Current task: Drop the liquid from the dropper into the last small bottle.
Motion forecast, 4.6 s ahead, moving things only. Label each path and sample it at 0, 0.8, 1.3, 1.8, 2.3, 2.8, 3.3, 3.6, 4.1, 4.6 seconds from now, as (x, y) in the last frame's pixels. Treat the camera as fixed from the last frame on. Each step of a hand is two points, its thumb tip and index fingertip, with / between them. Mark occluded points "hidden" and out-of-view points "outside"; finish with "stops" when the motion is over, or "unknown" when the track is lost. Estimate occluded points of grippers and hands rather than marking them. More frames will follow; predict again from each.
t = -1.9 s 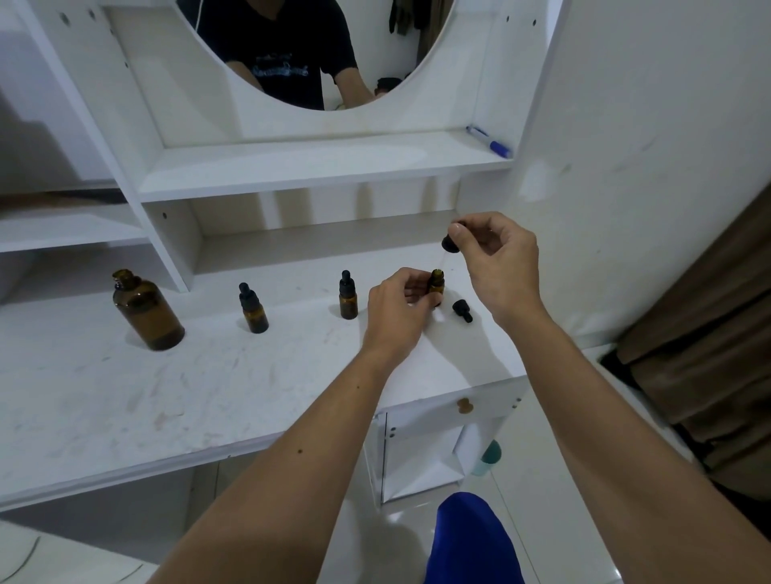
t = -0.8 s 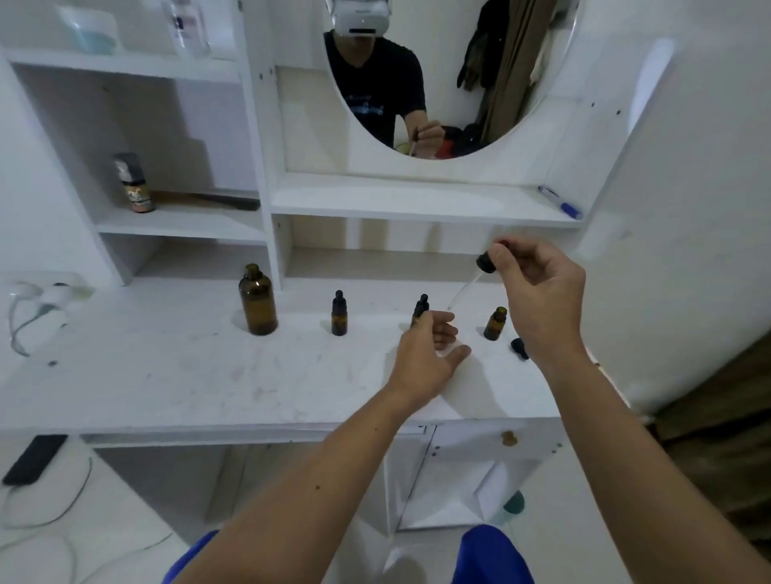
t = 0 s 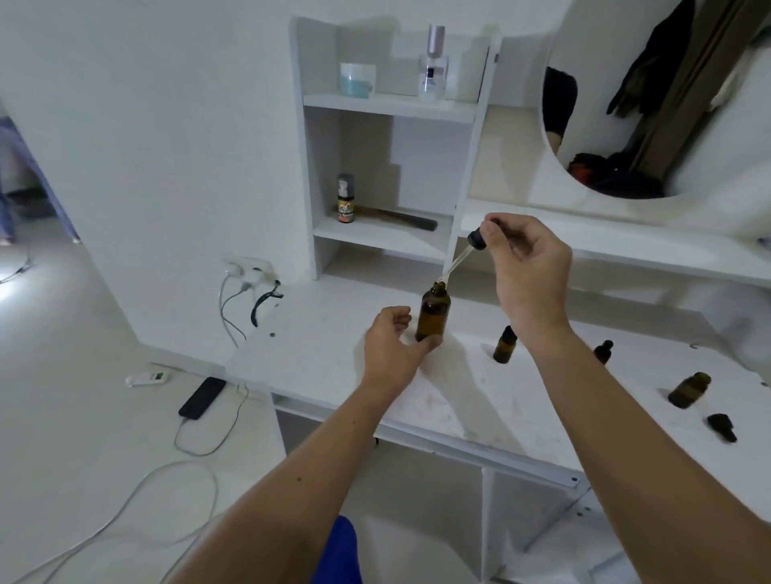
large black-capped glass dropper: (477, 240) (440, 276) (440, 284) (461, 249) (517, 248) (689, 327) outside outside (745, 360) (741, 357)
left hand: (440, 340)/(407, 312) (442, 333)/(419, 310) (441, 333)/(420, 308) (443, 332)/(422, 309) (445, 342)/(411, 314) (605, 418)/(578, 380) (697, 417)/(670, 376) (708, 408)/(686, 372) (691, 398)/(687, 381) (685, 393)/(684, 379)
right hand: (489, 229)/(488, 220) (441, 264)/(439, 259) (440, 270)/(439, 268) (468, 238)/(468, 235) (529, 236)/(530, 230) (708, 316)/(714, 310) outside outside (754, 348)/(755, 351) (747, 345)/(749, 347)

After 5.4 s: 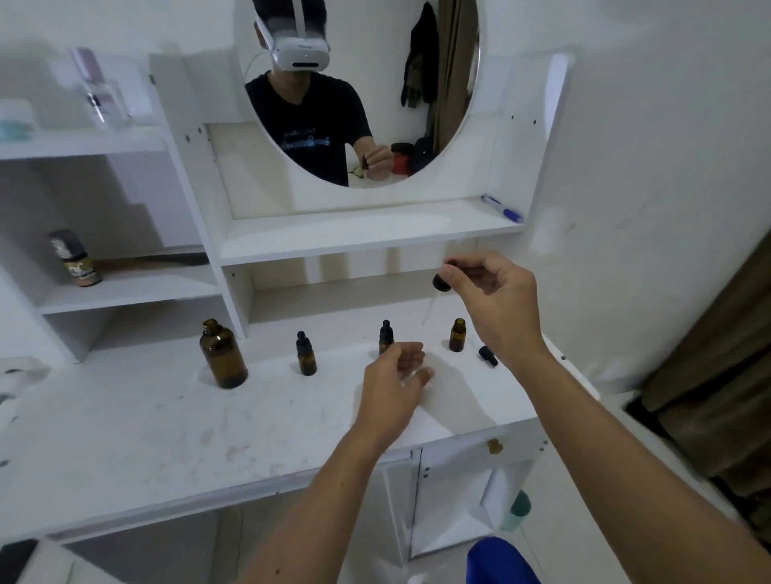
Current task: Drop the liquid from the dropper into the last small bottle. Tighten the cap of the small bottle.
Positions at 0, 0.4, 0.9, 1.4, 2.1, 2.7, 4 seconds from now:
large black-capped glass dropper: (441, 283) (311, 294) (205, 268) (203, 296) (208, 320) stops
small black dropper cap: (488, 355) (488, 355) (488, 355) (488, 355) (488, 355) hidden (498, 333)
left hand: (428, 368)/(419, 345) (305, 398)/(292, 380) (238, 381)/(197, 361) (235, 372)/(207, 353) (240, 375)/(203, 353) (345, 409)/(314, 374) (454, 338)/(450, 327)
right hand: (445, 270)/(448, 264) (312, 286)/(314, 276) (201, 255)/(206, 248) (196, 286)/(198, 279) (208, 311)/(215, 295) (399, 361)/(403, 337) (500, 341)/(499, 326)

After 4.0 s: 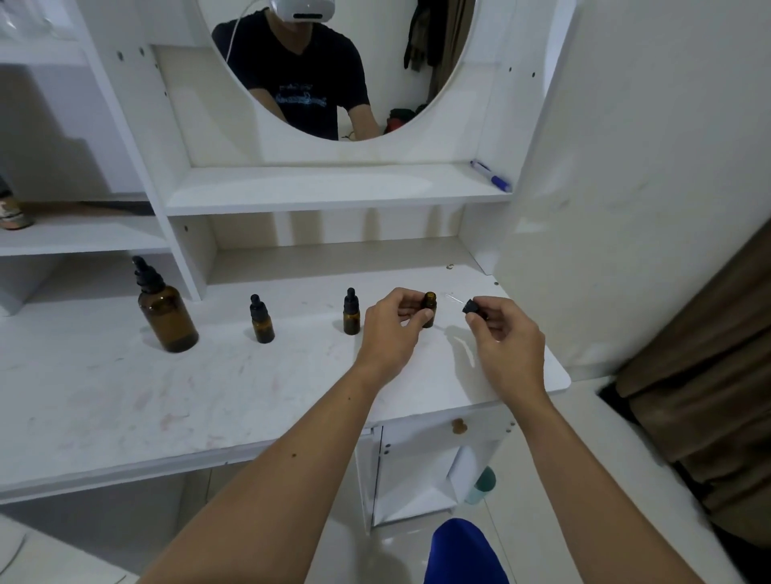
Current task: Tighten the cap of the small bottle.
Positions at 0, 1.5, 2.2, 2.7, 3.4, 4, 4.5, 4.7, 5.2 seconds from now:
small black dropper cap: (472, 309) (430, 294) stops
left hand: (426, 312)/(423, 301) (426, 312)/(424, 302) (426, 311)/(425, 301) (425, 311)/(425, 302) (423, 312)/(423, 301) (421, 311)/(423, 303) (395, 343)/(391, 315) (323, 365)/(319, 338) (168, 363)/(141, 343)
right hand: (474, 318)/(474, 302) (438, 302)/(437, 287) (435, 301)/(435, 289) (436, 298)/(435, 287) (434, 303)/(427, 288) (426, 302)/(430, 294) (431, 307)/(447, 284) (399, 331)/(417, 302) (162, 347)/(182, 308)

